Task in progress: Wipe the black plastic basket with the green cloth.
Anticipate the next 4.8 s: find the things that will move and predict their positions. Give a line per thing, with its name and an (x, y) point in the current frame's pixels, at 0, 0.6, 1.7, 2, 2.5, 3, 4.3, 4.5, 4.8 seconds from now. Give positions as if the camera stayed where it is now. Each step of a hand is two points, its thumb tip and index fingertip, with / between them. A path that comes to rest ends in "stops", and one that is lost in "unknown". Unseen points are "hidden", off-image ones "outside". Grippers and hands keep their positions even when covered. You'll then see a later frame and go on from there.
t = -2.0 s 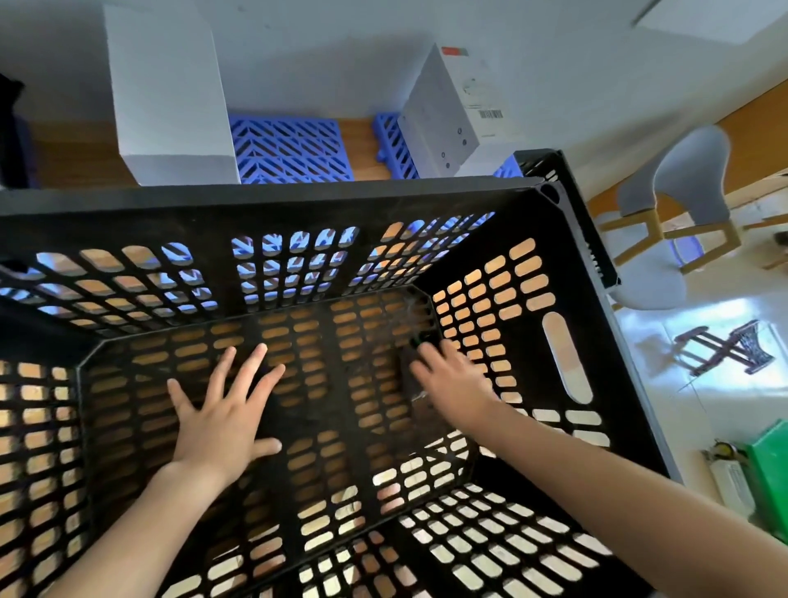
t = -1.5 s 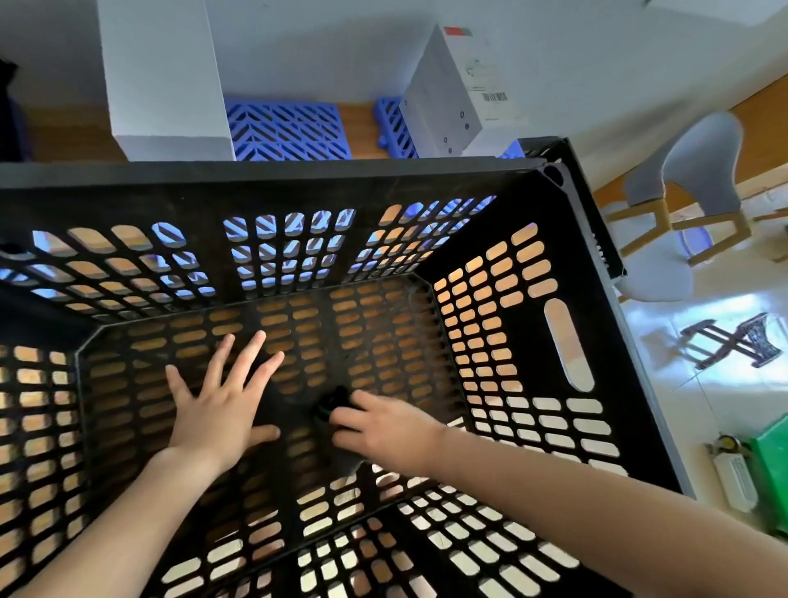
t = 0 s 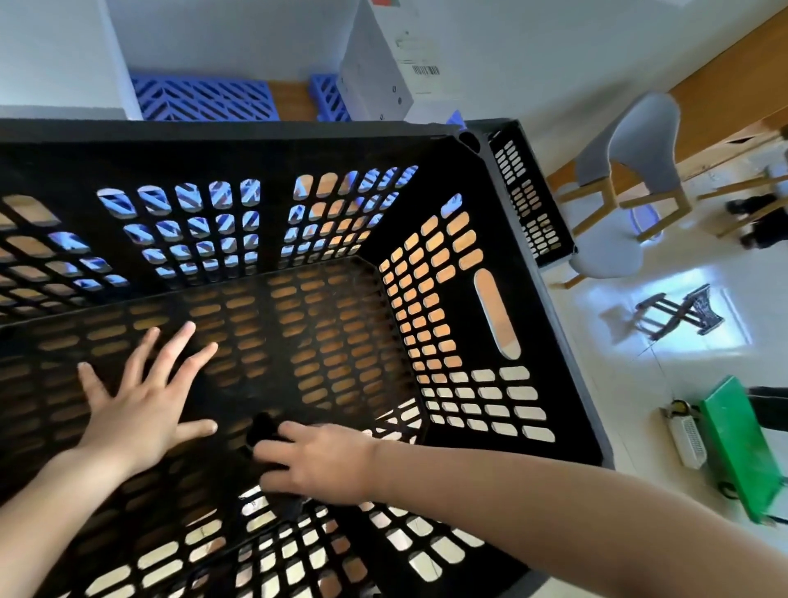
gray-green cloth with black trim: (273, 462) (359, 444) (339, 282) (364, 305) (388, 433) (293, 349) hidden hidden hidden
left hand: (220, 425)/(212, 344) (222, 421)/(213, 340) (221, 418)/(210, 336) (219, 436)/(210, 347) (222, 416)/(211, 335) (230, 412)/(226, 333) unknown
right hand: (307, 481)/(271, 484) (374, 453)/(343, 441) (370, 311)/(356, 293) (379, 328)/(365, 311) (394, 441)/(382, 422) (301, 375)/(295, 336) unknown

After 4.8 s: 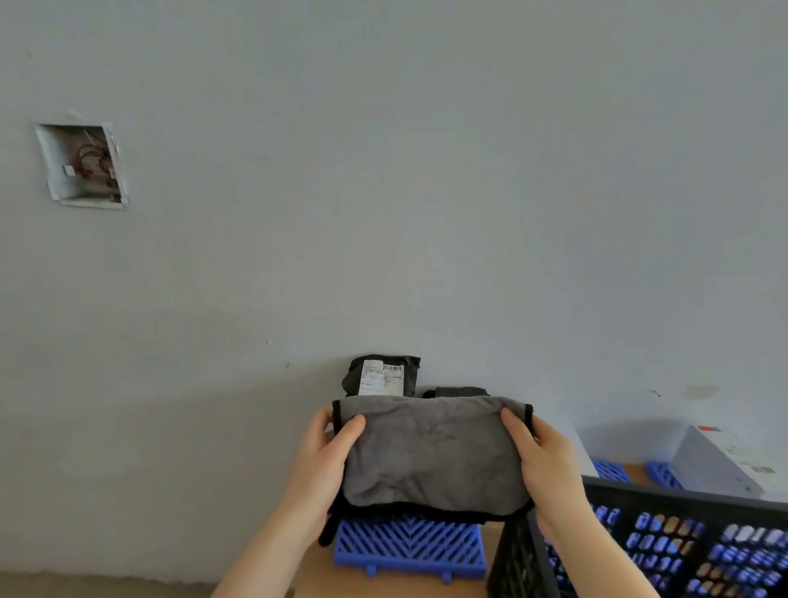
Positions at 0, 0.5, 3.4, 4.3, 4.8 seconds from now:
black plastic basket: (659, 555) (659, 555) (659, 555) outside outside
gray-green cloth with black trim: (433, 456) (431, 429) outside outside outside
left hand: (362, 418)/(363, 412) (361, 379)/(362, 383) outside (628, 583)/(599, 559) outside
right hand: (505, 408)/(494, 419) (505, 374)/(505, 403) outside/(522, 575) (736, 526)/(697, 493) (738, 530)/(697, 494)

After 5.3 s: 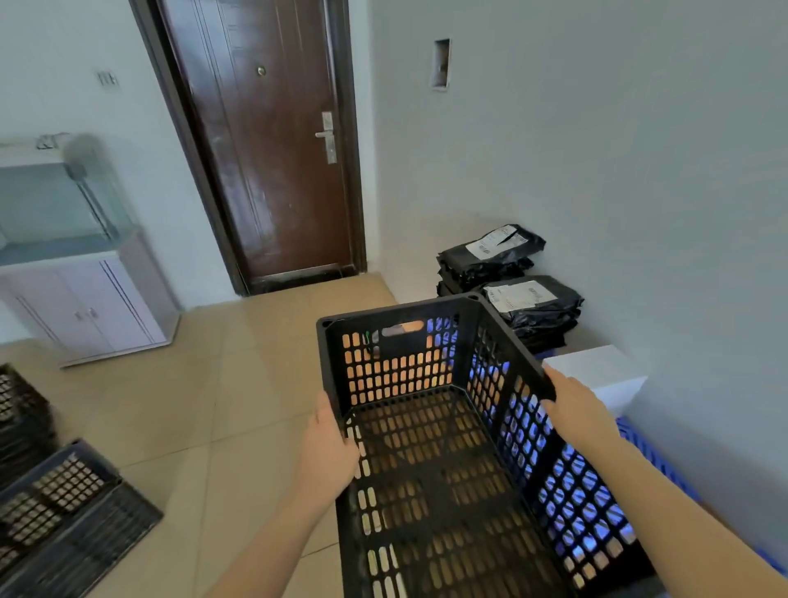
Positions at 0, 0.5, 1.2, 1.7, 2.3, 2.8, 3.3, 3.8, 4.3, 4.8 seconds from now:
black plastic basket: (462, 462) (405, 469) outside hidden hidden hidden hidden hidden hidden hidden
left hand: (355, 433)/(327, 392) (309, 416)/(310, 380) (486, 545)/(531, 422) unknown
right hand: (545, 396)/(547, 366) (540, 428)/(545, 423) unknown

